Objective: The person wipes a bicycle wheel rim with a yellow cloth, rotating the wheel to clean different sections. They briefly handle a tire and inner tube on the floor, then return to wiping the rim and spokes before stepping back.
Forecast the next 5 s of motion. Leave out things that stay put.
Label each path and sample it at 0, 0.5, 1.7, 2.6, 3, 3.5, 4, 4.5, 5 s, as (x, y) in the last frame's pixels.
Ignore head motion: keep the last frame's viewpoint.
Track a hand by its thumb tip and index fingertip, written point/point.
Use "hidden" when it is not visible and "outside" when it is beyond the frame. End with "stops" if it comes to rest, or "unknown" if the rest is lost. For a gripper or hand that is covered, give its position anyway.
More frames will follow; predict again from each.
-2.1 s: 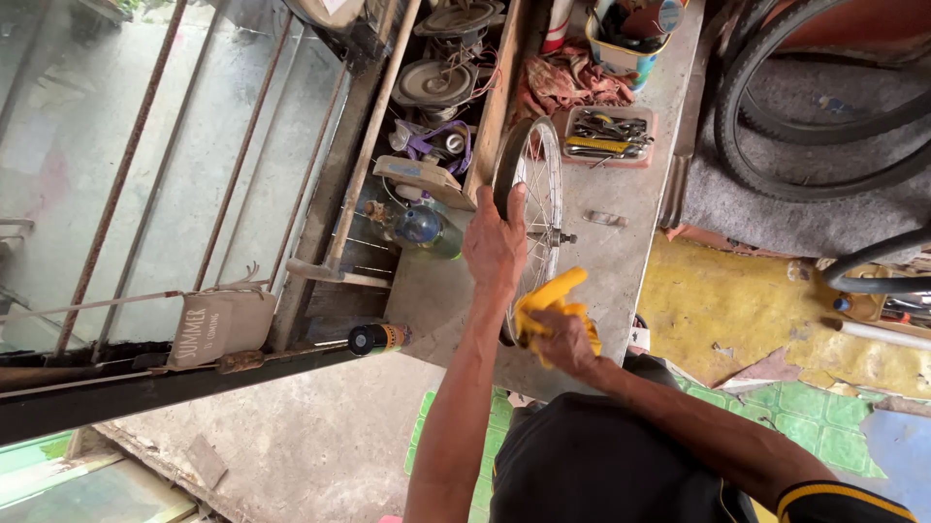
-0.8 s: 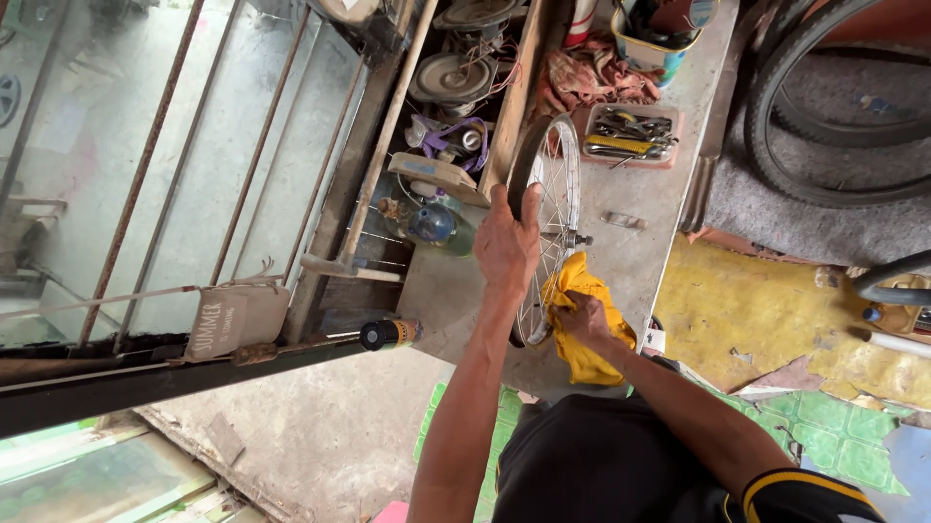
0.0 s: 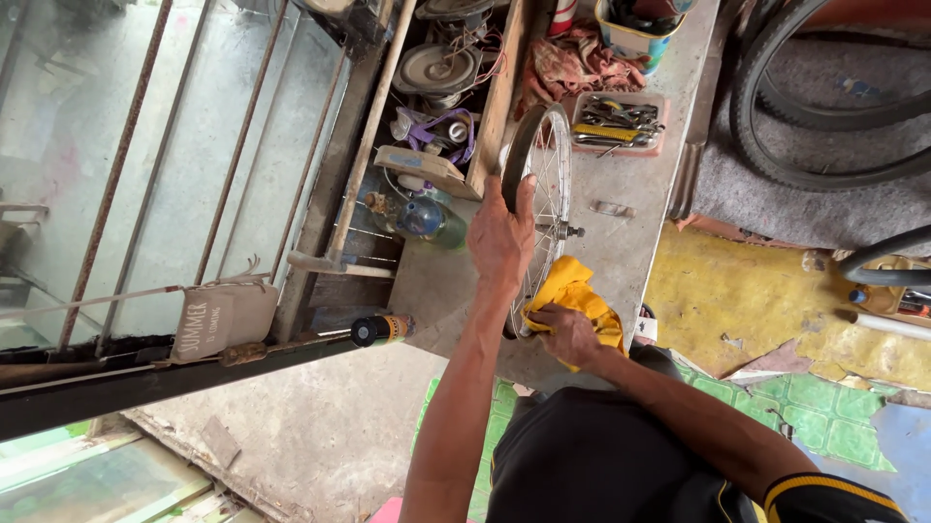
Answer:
spoked bicycle wheel rim: (537, 222) (537, 223) (532, 213) (543, 211) (538, 216) (530, 216) (540, 207) (537, 207) (549, 204)
yellow cloth: (576, 305) (584, 301) (579, 288) (584, 236) (586, 241) (600, 294) (543, 312) (550, 309) (566, 312)
left hand: (532, 183)/(507, 190) (529, 183)/(500, 188) (513, 187)/(493, 197) (527, 203)/(507, 214) (524, 201)/(503, 211) (517, 195)/(498, 201) (532, 188)/(512, 195) (528, 177)/(499, 178) (556, 199)/(515, 183)
right hand: (542, 332)/(529, 314) (566, 249)/(569, 244) (553, 226)/(549, 216) (574, 183)/(564, 164) (578, 216)/(564, 198) (597, 264)/(598, 258) (529, 303)/(518, 292) (526, 341)/(518, 323) (515, 338)/(521, 319)

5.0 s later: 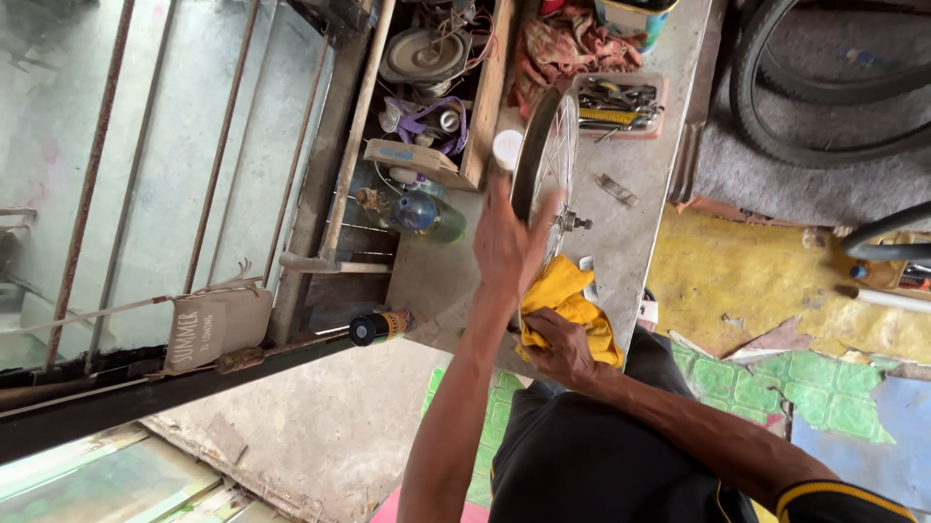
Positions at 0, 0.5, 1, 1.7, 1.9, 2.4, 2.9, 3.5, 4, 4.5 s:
spoked bicycle wheel rim: (547, 200) (541, 213) (539, 202) (533, 198) (540, 189) (548, 179) (538, 187) (540, 227) (531, 261) (525, 258)
yellow cloth: (567, 308) (549, 315) (555, 308) (557, 325) (553, 329) (564, 314) (550, 341) (559, 333) (587, 302) (596, 287)
left hand: (555, 195)/(511, 179) (528, 248)/(509, 252) (517, 230)/(502, 232) (518, 213)/(499, 220) (521, 217)/(505, 222) (533, 214)/(516, 218) (517, 209)/(499, 217) (520, 266)/(504, 272) (515, 318)/(498, 316) (525, 293)/(497, 307)
right hand: (515, 336)/(522, 317) (525, 351)/(515, 327) (533, 341)/(521, 320) (549, 307)/(564, 282) (538, 306)/(552, 279) (562, 256)/(569, 233) (540, 307)/(534, 299) (550, 296)/(549, 278) (607, 262)/(607, 246) (616, 250)/(624, 229)

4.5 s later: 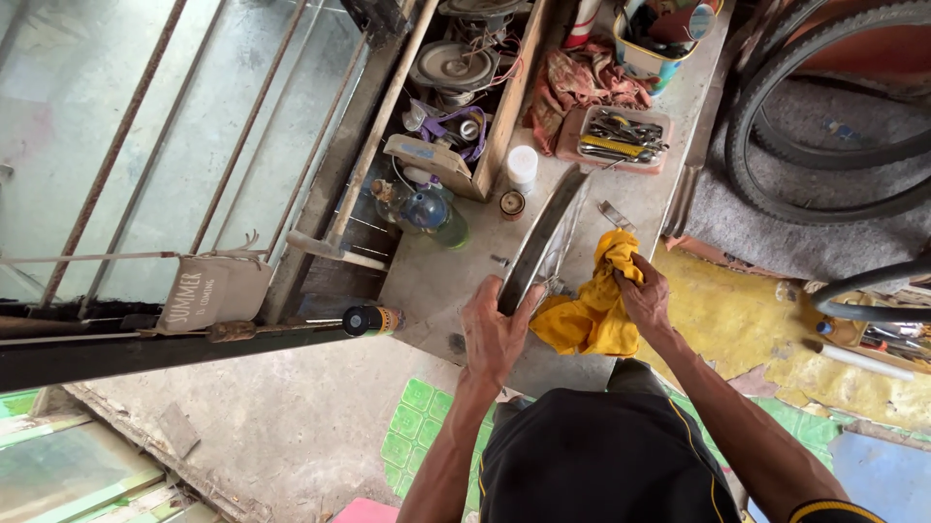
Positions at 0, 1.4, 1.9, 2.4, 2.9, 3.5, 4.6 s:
spoked bicycle wheel rim: (543, 254) (507, 255) (514, 266) (507, 273) (503, 271) (495, 280) (525, 257)
yellow cloth: (594, 302) (563, 250) (572, 279) (565, 278) (566, 265) (598, 232) (598, 232)
small piece of sandpaper: (606, 248) (606, 248) (606, 248) hidden hidden (608, 271) (592, 269)
left hand: (539, 287)/(509, 298) (495, 252)/(469, 268) (500, 270)/(474, 288) (489, 271)/(466, 288) (484, 255)/(465, 262) (478, 285)/(460, 299) (520, 230)/(495, 241)
right hand: (617, 268)/(626, 249) (549, 219)/(549, 198) (545, 275)/(560, 252) (561, 239)/(571, 219) (569, 225)/(577, 213) (607, 254)/(617, 242) (597, 274)/(592, 274)

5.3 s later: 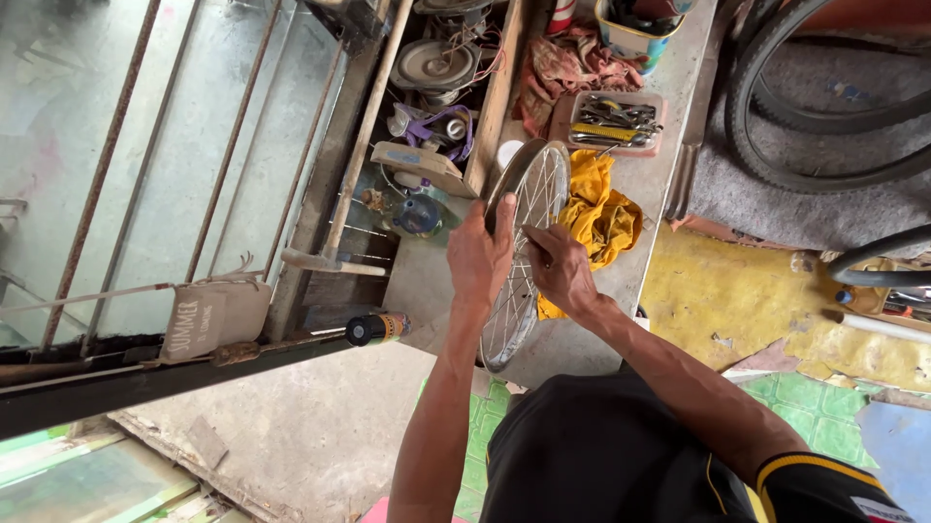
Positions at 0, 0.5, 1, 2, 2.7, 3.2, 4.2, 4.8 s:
spoked bicycle wheel rim: (524, 259) (516, 255) (518, 254) (519, 254) (525, 259) (510, 267) (525, 271) (505, 278)
small piece of sandpaper: (531, 240) (526, 240) (507, 222) (513, 227) (522, 224) (521, 247) (587, 273) hidden
left hand: (512, 197)/(496, 223) (496, 193)/(488, 213) (489, 186)/(488, 206) (489, 189)/(489, 203) (502, 195)/(496, 210) (499, 208)/(496, 218) (508, 233)/(498, 238) (506, 245)/(491, 232)
right hand: (531, 246)/(526, 231) (524, 243)/(516, 225) (515, 237)/(509, 213) (519, 233)/(516, 220) (524, 234)/(518, 228) (530, 247)/(525, 239) (591, 248)/(585, 233) (537, 188)/(525, 170)

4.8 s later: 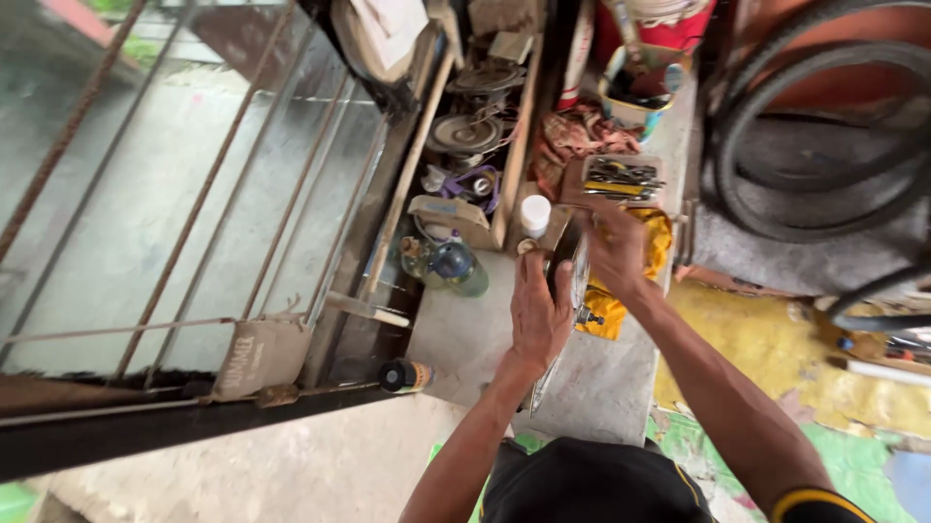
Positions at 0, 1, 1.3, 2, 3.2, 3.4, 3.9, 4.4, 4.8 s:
spoked bicycle wheel rim: (563, 298) (532, 320) (526, 318) (531, 319) (542, 314) (538, 316) (541, 311) (532, 308) (530, 310)
small piece of sandpaper: hidden hidden hidden hidden hidden hidden (581, 282) (569, 246) (574, 243)
right hand: (586, 219)/(575, 203) (527, 226)/(514, 219) (519, 225)/(506, 218) (526, 222)/(514, 215) (555, 209)/(549, 192) (610, 206)/(602, 189) (579, 282)/(578, 274) (564, 251)/(564, 240) (567, 246)/(566, 239)

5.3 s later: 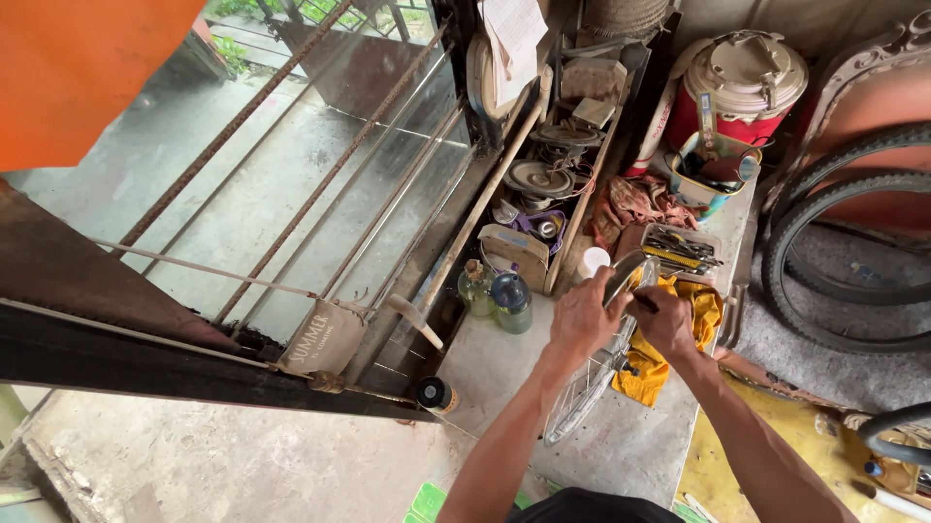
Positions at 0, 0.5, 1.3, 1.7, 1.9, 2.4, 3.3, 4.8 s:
spoked bicycle wheel rim: (599, 347) (598, 345) (609, 342) (607, 342) (614, 339) (629, 342) (644, 350) (635, 345)
small piece of sandpaper: (643, 299) (638, 295) (634, 317) (625, 329) (635, 300) (637, 343) (664, 324) (645, 323)
left hand: (628, 296)/(612, 273) (626, 297)/(613, 272) (631, 295)/(618, 271) (631, 289)/(617, 271) (629, 279)/(621, 269) (643, 294)/(634, 277) (662, 305)/(653, 287) (656, 304)/(642, 286)
right hand: (630, 303)/(632, 298) (630, 298)/(631, 290) (629, 313)/(627, 310) (620, 321)/(623, 321) (626, 298)/(631, 299) (628, 334)/(632, 340) (657, 312)/(649, 310) (641, 314)/(635, 330)

